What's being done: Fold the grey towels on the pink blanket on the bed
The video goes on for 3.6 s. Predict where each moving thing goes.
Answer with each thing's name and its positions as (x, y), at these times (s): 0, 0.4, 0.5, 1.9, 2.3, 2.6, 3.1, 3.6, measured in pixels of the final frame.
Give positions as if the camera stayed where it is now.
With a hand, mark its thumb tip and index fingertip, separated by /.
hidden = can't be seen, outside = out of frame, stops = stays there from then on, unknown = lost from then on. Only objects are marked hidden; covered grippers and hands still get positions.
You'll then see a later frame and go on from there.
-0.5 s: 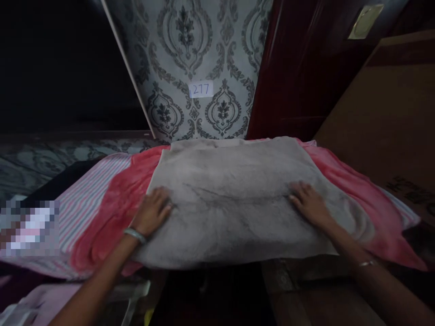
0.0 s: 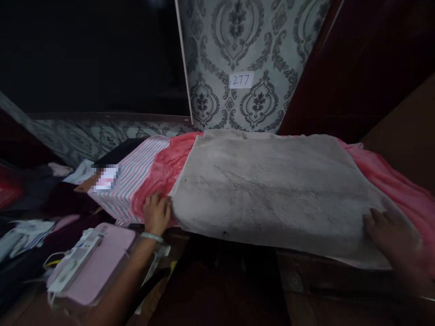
grey towel: (272, 190) (268, 188) (269, 189) (248, 183) (244, 186) (254, 181) (250, 179) (252, 188)
left hand: (169, 202)/(170, 198) (178, 209)/(172, 211) (178, 208)/(174, 211) (195, 147)/(193, 148) unknown

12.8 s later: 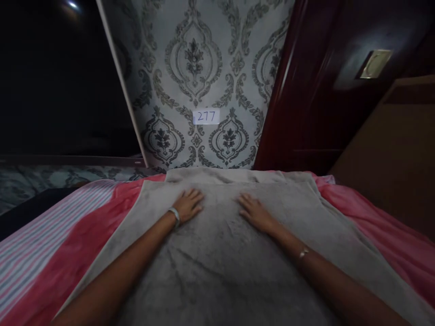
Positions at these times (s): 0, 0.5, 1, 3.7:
grey towel: (224, 263) (228, 260) (238, 269) (227, 295)
left hand: (198, 204)/(200, 195) (174, 195)/(170, 186) (206, 258)/(207, 235) (91, 300)/(103, 278)
right hand: (245, 208)/(240, 197) (302, 199)/(304, 192) (258, 258)/(250, 238) (414, 295)/(393, 271)

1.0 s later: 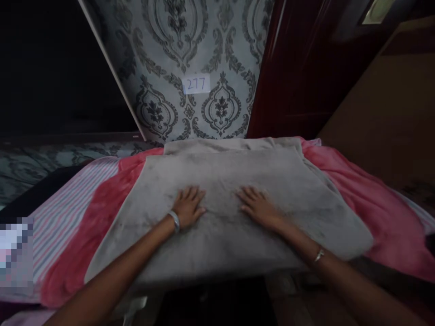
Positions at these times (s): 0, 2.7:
grey towel: (228, 213) (217, 222)
left hand: (203, 207)/(203, 192) (122, 229)/(127, 220)
right hand: (243, 204)/(238, 192) (347, 213)/(339, 202)

